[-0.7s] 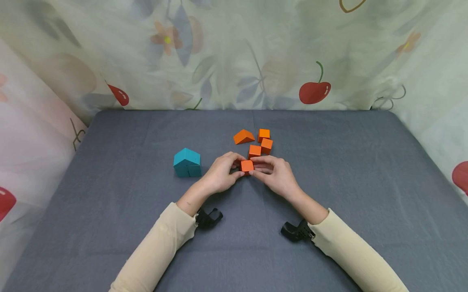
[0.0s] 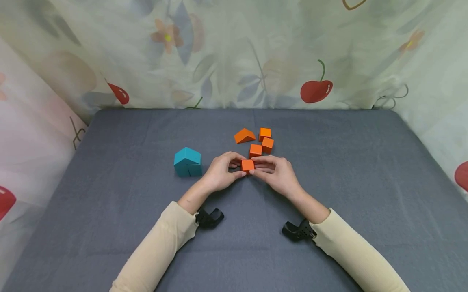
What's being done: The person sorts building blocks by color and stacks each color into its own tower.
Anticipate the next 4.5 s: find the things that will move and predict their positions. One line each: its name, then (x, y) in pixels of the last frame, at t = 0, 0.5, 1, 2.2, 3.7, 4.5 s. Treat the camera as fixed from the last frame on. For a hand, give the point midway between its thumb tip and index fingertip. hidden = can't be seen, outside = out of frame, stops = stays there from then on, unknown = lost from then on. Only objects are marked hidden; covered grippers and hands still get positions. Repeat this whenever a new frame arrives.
orange cube: (256, 151) (256, 151) (255, 151) (258, 154) (258, 167) (258, 168)
right hand: (251, 165) (258, 155) (258, 149) (260, 152) (259, 164) (264, 157)

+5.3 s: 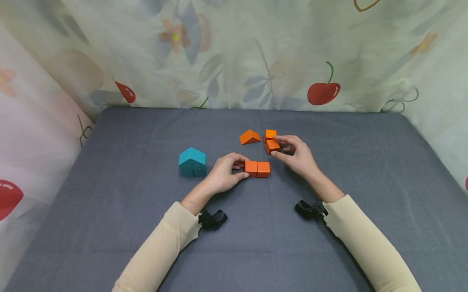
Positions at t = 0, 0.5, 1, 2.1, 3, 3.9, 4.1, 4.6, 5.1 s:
orange cube: (272, 146) (272, 148) (272, 150) (257, 158) (252, 163) stops
right hand: (272, 145) (272, 147) (272, 148) (258, 157) (253, 161) (259, 155) (262, 150) (267, 141) (269, 136)

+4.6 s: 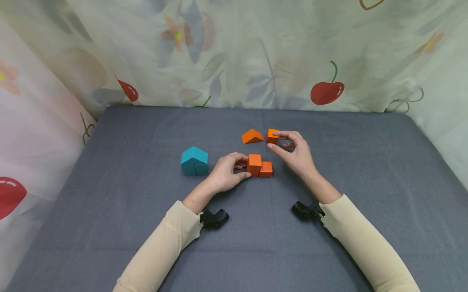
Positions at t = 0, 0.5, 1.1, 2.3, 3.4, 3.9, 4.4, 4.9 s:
lighter orange cube: (273, 135) (273, 135) (272, 135) (271, 141) (271, 156) (269, 163) stops
right hand: (270, 140) (272, 136) (272, 135) (271, 142) (272, 155) (270, 163) stops

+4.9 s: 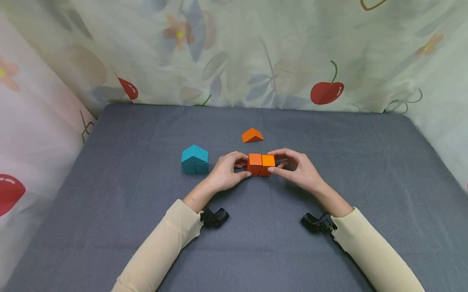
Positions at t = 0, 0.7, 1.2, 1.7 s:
right hand: (268, 162) (269, 145) (265, 140) (261, 133)

